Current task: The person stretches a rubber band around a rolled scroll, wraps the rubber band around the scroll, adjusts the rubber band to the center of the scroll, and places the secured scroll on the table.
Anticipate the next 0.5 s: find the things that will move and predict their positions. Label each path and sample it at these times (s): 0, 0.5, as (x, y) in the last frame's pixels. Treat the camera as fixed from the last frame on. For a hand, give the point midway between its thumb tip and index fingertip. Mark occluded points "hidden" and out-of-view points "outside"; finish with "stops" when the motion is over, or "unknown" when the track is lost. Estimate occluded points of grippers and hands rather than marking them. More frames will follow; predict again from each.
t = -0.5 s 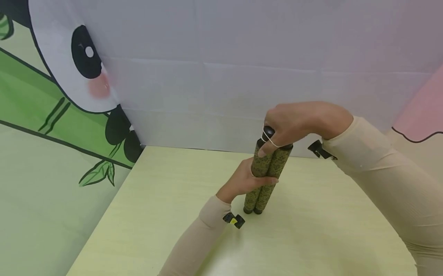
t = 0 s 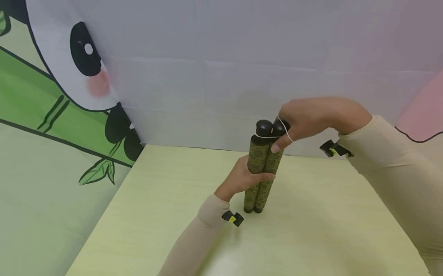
thin white rubber band: (274, 136) (267, 127)
right hand: (273, 146) (252, 140)

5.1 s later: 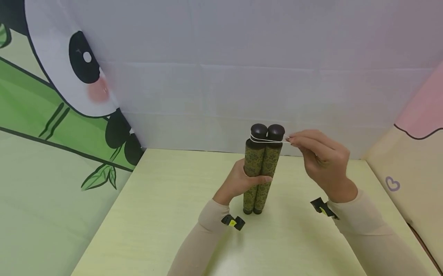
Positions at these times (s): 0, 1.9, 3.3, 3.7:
thin white rubber band: (267, 141) hidden (261, 152) (260, 153)

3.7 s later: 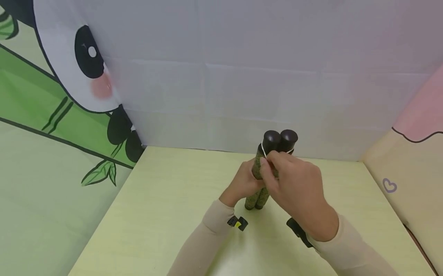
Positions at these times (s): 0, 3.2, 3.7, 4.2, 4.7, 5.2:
green patterned rolled scroll with black knobs: (260, 171) (259, 167) (262, 166) (268, 165) (271, 161) (269, 160)
thin white rubber band: (265, 154) (276, 145) (266, 147) (277, 145) (281, 140) (277, 141)
left hand: (265, 170) (260, 164) (267, 162) (272, 161) (274, 157) (272, 156)
right hand: (260, 166) (251, 161) (268, 155) (286, 150) (294, 138) (289, 138)

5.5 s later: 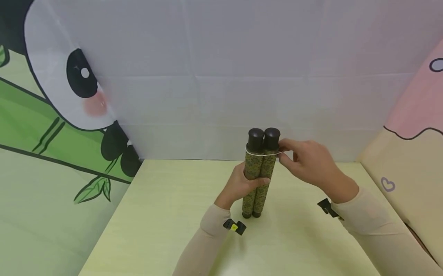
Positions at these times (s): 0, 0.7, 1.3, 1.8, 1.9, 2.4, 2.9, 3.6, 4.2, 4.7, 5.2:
green patterned rolled scroll with black knobs: (258, 174) (255, 174) (253, 179) (251, 183) (250, 183) (249, 184) (250, 185) stops
thin white rubber band: (262, 155) (258, 158) (251, 166) (240, 168) (237, 168) (243, 170) (250, 169) stops
left hand: (260, 170) (258, 170) (256, 173) (252, 178) (251, 177) (253, 179) (254, 181) (250, 199) (235, 168) (237, 160) (237, 164)
right hand: (273, 152) (265, 167) (253, 176) (236, 175) (233, 175) (243, 173) (255, 163) (248, 177) (246, 176) (253, 161) (250, 163)

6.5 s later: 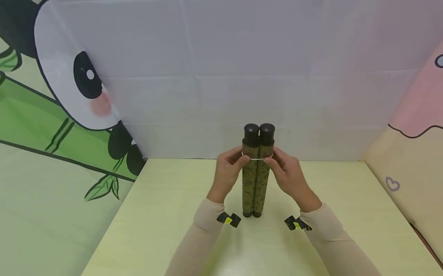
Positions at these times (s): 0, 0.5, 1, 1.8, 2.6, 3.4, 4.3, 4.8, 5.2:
green patterned rolled scroll with black knobs: (255, 172) (256, 170) (256, 167) (259, 164) (256, 169) (251, 179) stops
thin white rubber band: (257, 159) (259, 157) (257, 157) (260, 156) (258, 164) (253, 175) (253, 177) (250, 181) (250, 180)
left hand: (245, 152) (247, 144) (248, 150) (252, 146) (248, 157) (245, 166) (246, 167) (242, 173) (242, 172)
right hand: (257, 154) (258, 146) (256, 148) (258, 144) (258, 154) (251, 164) (252, 165) (249, 172) (249, 168)

